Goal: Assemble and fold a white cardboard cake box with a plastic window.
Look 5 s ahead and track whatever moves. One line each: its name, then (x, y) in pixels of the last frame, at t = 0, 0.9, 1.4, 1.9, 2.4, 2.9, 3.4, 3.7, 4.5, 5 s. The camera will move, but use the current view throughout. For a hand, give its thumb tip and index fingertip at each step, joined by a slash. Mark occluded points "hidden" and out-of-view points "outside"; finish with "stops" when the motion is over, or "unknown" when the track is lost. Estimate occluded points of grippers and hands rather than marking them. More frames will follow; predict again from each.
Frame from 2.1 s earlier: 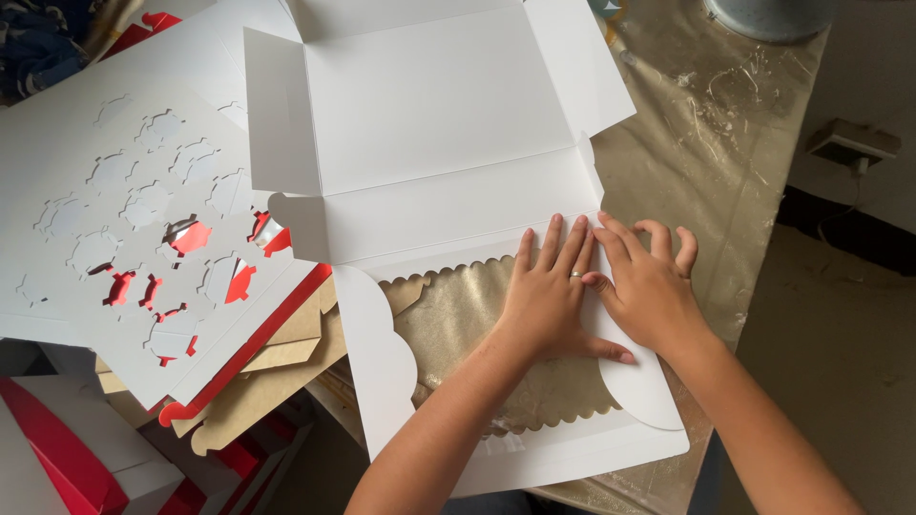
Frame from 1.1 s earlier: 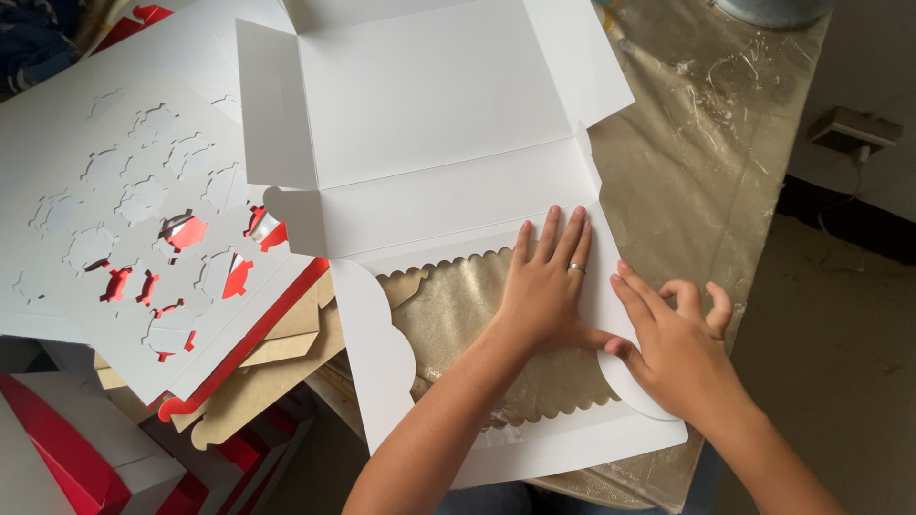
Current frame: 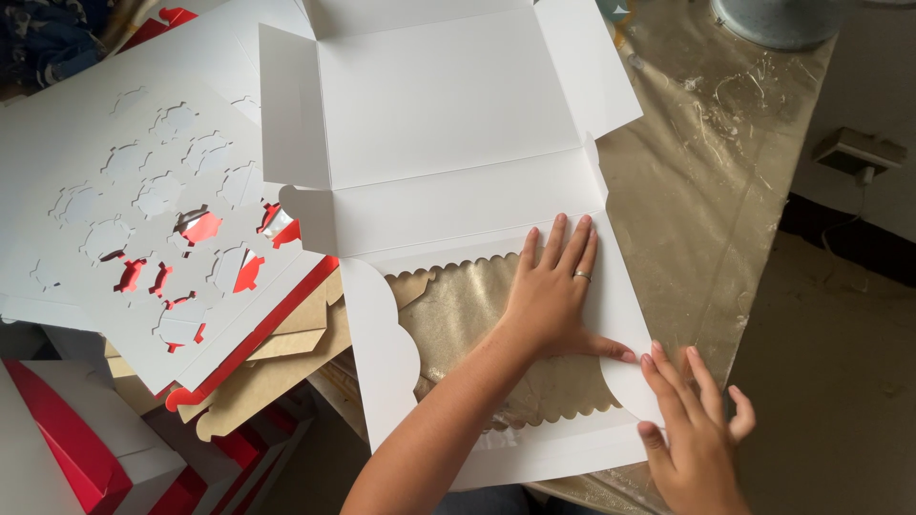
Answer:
right hand: (628, 420)/(644, 360) (634, 401)/(649, 356) stops

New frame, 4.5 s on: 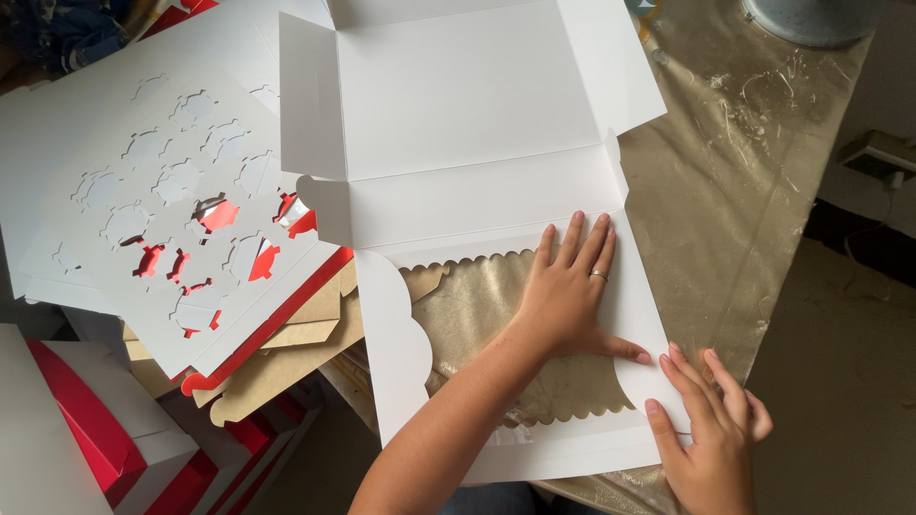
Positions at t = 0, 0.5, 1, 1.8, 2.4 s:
right hand: (650, 404)/(667, 361) (649, 405)/(667, 361) (650, 405)/(666, 361) (649, 403)/(667, 361) (775, 388)/(768, 366)

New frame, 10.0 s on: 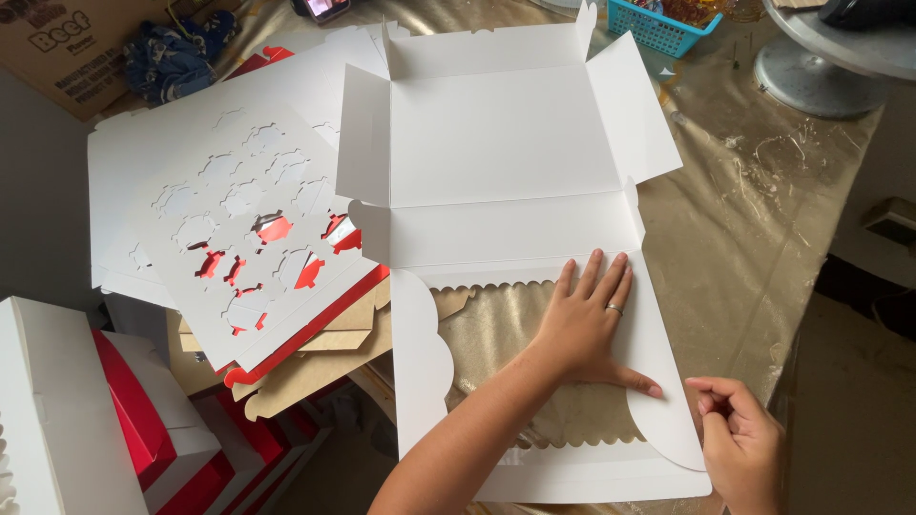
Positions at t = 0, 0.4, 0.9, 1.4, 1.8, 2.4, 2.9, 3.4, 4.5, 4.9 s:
right hand: (709, 409)/(693, 383) (709, 410)/(692, 384) (686, 409)/(708, 430) (705, 450)/(728, 485) (707, 451)/(730, 484) (686, 409)/(710, 439) (649, 323)/(671, 341) (647, 270)/(675, 272) (648, 249)/(677, 260) (648, 249)/(674, 260)

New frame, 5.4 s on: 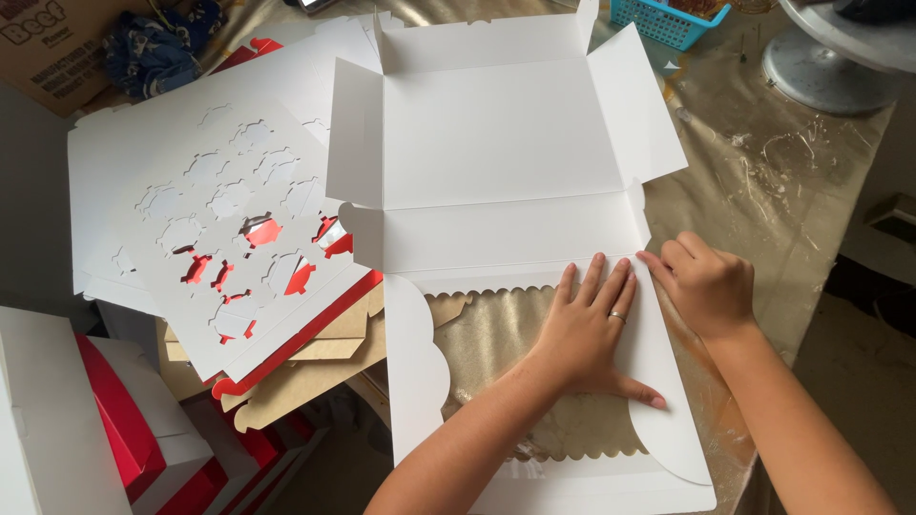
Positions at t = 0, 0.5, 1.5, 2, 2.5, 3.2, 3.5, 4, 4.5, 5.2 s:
left hand: (654, 414)/(623, 271) (655, 415)/(623, 270) (657, 414)/(622, 270) (657, 412)/(623, 269) (657, 414)/(623, 271) (642, 333)/(626, 274) stops
right hand: (640, 258)/(674, 268) (644, 255)/(675, 268) (645, 256)/(672, 266) (650, 273)/(684, 279) (660, 316)/(699, 322) (672, 389)/(719, 398) (683, 421)/(729, 427) (702, 467)/(732, 466) (706, 476)/(743, 483) outside

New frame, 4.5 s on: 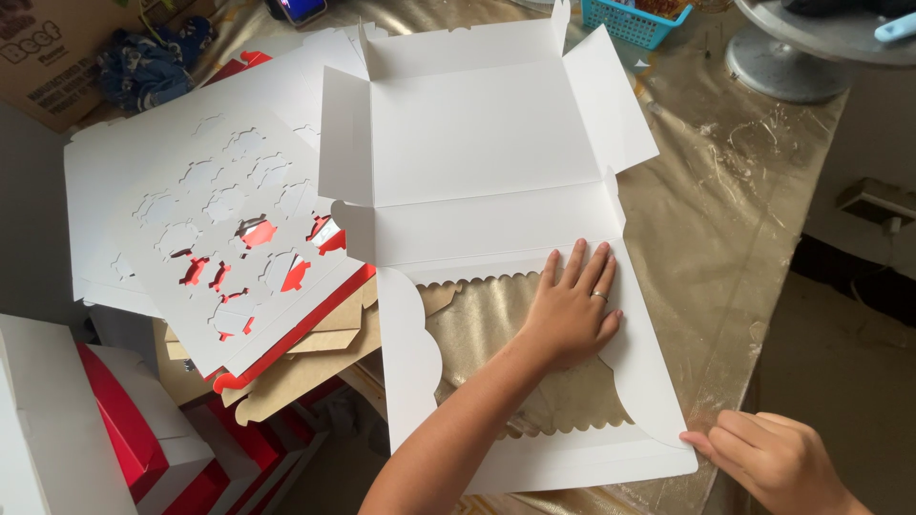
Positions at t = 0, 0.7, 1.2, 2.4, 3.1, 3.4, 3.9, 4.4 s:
white cardboard cake box with scalloped window: (492, 225) (498, 231) (504, 238) (529, 238) (526, 234) stops
left hand: (614, 311)/(607, 256) (617, 314)/(608, 258) (623, 296)/(636, 263) (370, 421)/(343, 373) (391, 437)/(387, 401) outside/(534, 459) outside/(515, 495) (508, 499)/(506, 475)
right hand: (687, 442)/(721, 446) (706, 487)/(738, 492) (643, 444)/(683, 397) (791, 409)/(787, 396) (746, 409)/(745, 390) outside/(593, 451) (600, 509)/(593, 486) (590, 509)/(591, 480)

